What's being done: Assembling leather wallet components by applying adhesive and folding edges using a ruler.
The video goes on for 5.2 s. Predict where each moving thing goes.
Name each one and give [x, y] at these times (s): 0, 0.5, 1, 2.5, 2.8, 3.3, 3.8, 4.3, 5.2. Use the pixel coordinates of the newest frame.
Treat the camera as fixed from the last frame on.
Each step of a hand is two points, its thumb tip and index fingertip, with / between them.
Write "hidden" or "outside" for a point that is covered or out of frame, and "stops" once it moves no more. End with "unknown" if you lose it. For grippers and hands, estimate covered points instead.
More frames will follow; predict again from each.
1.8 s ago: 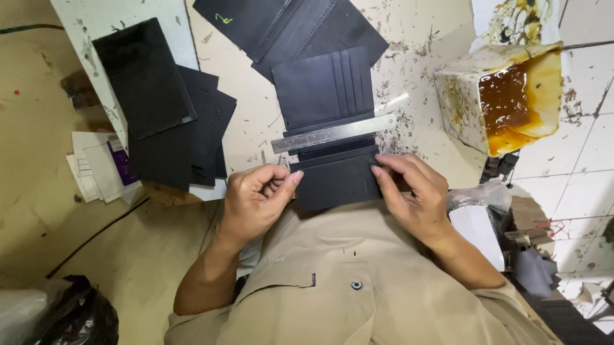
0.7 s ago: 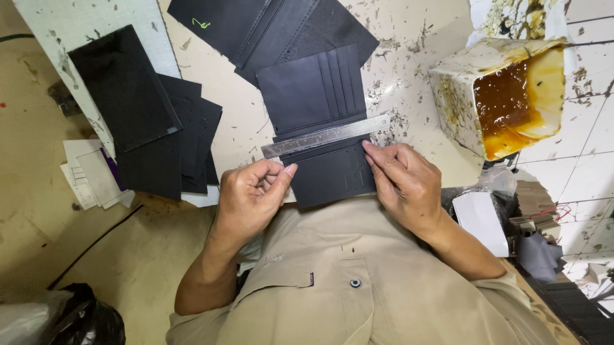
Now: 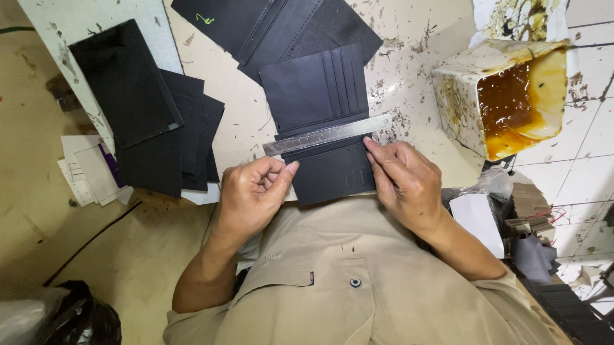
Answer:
steel ruler: [328, 135] [328, 135] [328, 135] [328, 135] [328, 135] [328, 135] [370, 168] [417, 102] [415, 107]
black leather wallet panel with card slots: [320, 123] [320, 123] [320, 123] [320, 123] [320, 123] [320, 123] [320, 123] [338, 120] [345, 197]
small black leather pocket piece: [332, 172] [332, 169] [343, 165] [349, 154] [349, 149] [347, 159] [347, 159] [336, 153] [397, 156]
left hand: [290, 168]/[289, 181] [286, 167]/[285, 181] [283, 169]/[281, 183] [287, 166]/[287, 151] [294, 171]/[288, 147] [272, 172]/[263, 153] [347, 189]/[350, 185] [345, 78]/[329, 38] [259, 205]/[253, 203]
right hand: [372, 153]/[361, 141] [369, 151]/[358, 141] [367, 156]/[356, 145] [361, 157]/[361, 141] [302, 105]/[310, 59] [241, 123]/[223, 72] [399, 179]/[399, 168] [429, 139]/[438, 128] [405, 194]/[414, 199]

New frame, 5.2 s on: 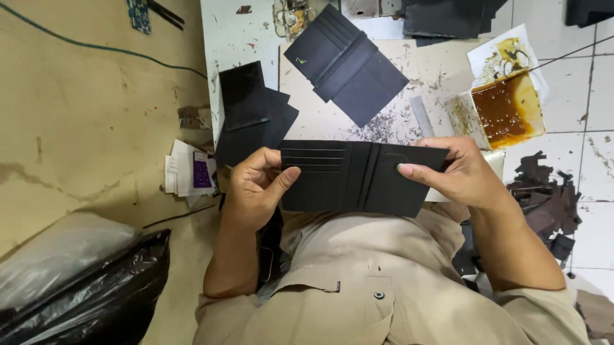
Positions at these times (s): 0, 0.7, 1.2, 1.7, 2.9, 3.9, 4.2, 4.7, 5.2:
black leather wallet panel with card slots: [359, 177] [330, 148] [335, 147] [348, 144] [308, 150] [326, 155] [359, 157] [581, 221] [510, 205]
left hand: [294, 172]/[290, 173] [291, 219]/[296, 178] [355, 200]/[353, 170] [356, 156]/[342, 121] [333, 207]/[321, 208] [333, 126]/[325, 113] [349, 152]/[345, 142] [436, 176]/[448, 154] [430, 165]/[439, 155]
right hand: [405, 171]/[412, 175] [389, 187]/[379, 144] [365, 165]/[390, 113] [342, 113]/[368, 54] [322, 173]/[306, 115] [335, 148]/[341, 93] [362, 156]/[410, 98] [605, 250]/[609, 224] [518, 211]/[513, 213]

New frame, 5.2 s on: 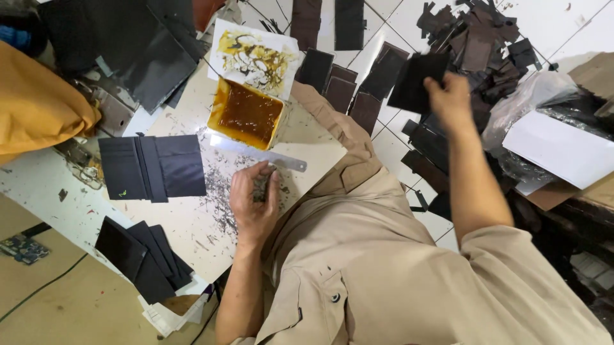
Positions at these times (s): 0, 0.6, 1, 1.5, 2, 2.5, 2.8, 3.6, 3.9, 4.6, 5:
steel ruler: [259, 153] [259, 153] [259, 153] [259, 153] [259, 153] [243, 132] [240, 138] [229, 164] [181, 213] [197, 204] [200, 201]
black leather wallet panel with card slots: [418, 81] [348, 23] hidden hidden hidden hidden hidden hidden hidden hidden hidden
black leather wallet panel with card slots: hidden hidden hidden outside outside outside [166, 252] [201, 180] stops
left hand: [275, 173]/[268, 162] [268, 173]/[260, 162] [213, 174]/[197, 168] outside outside outside [118, 235]/[110, 231] [153, 217]/[124, 213] [147, 257]/[143, 246] [175, 242]/[165, 234] [174, 238]/[170, 229]
right hand: [429, 80]/[430, 83] [375, 66]/[382, 52] [288, 150]/[299, 166] [242, 259]/[202, 244] [222, 197]/[197, 186] [269, 150]/[274, 132] [268, 153]/[269, 138] [256, 166]/[253, 164] [197, 188]/[196, 189] [205, 183]/[190, 180] [213, 170]/[199, 174]

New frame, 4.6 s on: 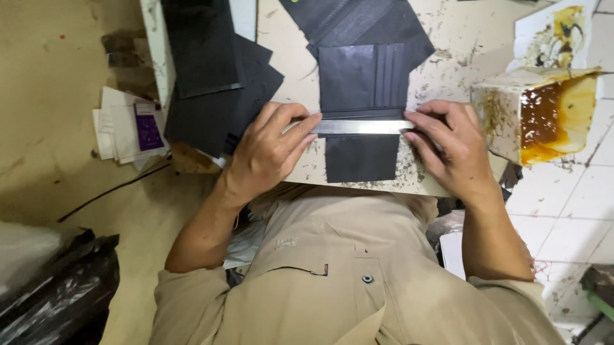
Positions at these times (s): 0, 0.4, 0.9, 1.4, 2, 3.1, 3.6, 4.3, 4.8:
steel ruler: [363, 127] [354, 121] [364, 122] [367, 110] [374, 102] stops
small black leather pocket piece: hidden hidden hidden hidden hidden hidden hidden [419, 121] [374, 182]
left hand: [316, 133]/[321, 119] [316, 127]/[322, 117] [319, 124]/[324, 117] [332, 113]/[338, 95] outside outside outside [382, 127]/[408, 120] [351, 193]/[358, 187]
right hand: [408, 130]/[405, 113] [411, 124]/[403, 114] [413, 123]/[403, 115] [433, 123]/[425, 113] [430, 124]/[435, 116] [426, 129]/[430, 123] [423, 128]/[428, 122] [428, 152]/[439, 143] [406, 197]/[410, 189]

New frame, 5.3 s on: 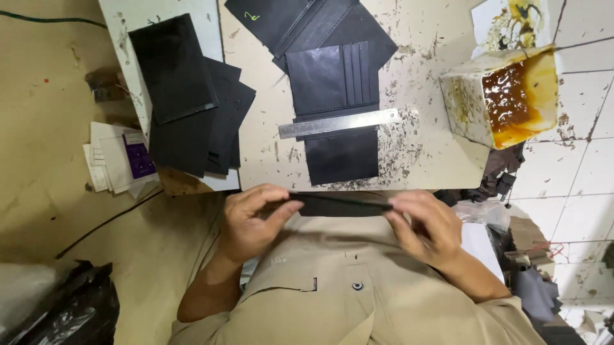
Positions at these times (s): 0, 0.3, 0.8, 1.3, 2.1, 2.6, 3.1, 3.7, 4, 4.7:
small black leather pocket piece: [341, 204] [351, 174] [356, 155] [355, 155] [349, 156] [346, 162] [345, 162] [346, 160] [350, 157] [354, 155]
left hand: [301, 203]/[291, 197] [312, 168]/[310, 179] [313, 148]/[311, 161] [313, 148]/[310, 162] [309, 150]/[307, 161] [310, 153]/[305, 168] [311, 154]/[305, 169] [310, 153]/[311, 146] [309, 152]/[316, 141] [311, 153]/[319, 137]
right hand: [389, 210]/[391, 202] [390, 168]/[392, 157] [389, 145]/[385, 135] [388, 144]/[381, 135] [383, 145]/[375, 134] [386, 150]/[378, 138] [386, 150]/[380, 138] [387, 148]/[382, 136] [387, 149]/[384, 136] [383, 153]/[384, 129]

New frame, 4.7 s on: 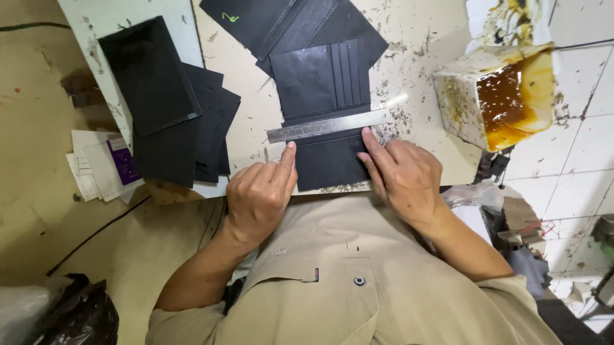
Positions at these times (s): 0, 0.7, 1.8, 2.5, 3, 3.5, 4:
steel ruler: [329, 126] [329, 126] [414, 104] [420, 118] stops
black leather wallet panel with card slots: [324, 113] [324, 113] [332, 111] [342, 204] [341, 216] [315, 187] [312, 176]
small black leather pocket piece: [331, 161] [330, 183] [337, 153] [388, 191] [389, 188] hidden hidden
left hand: [288, 159]/[295, 143] [255, 149]/[257, 134] [342, 61]/[328, 23] [252, 189]/[246, 192] [263, 202]/[254, 209] [258, 237]/[254, 194] [332, 192]/[332, 163]
right hand: [362, 155]/[362, 131] [232, 122]/[229, 85] [424, 137]/[436, 115] [399, 189]/[407, 186] [398, 171]/[403, 174] [390, 190]/[386, 159] [342, 150]/[375, 94]

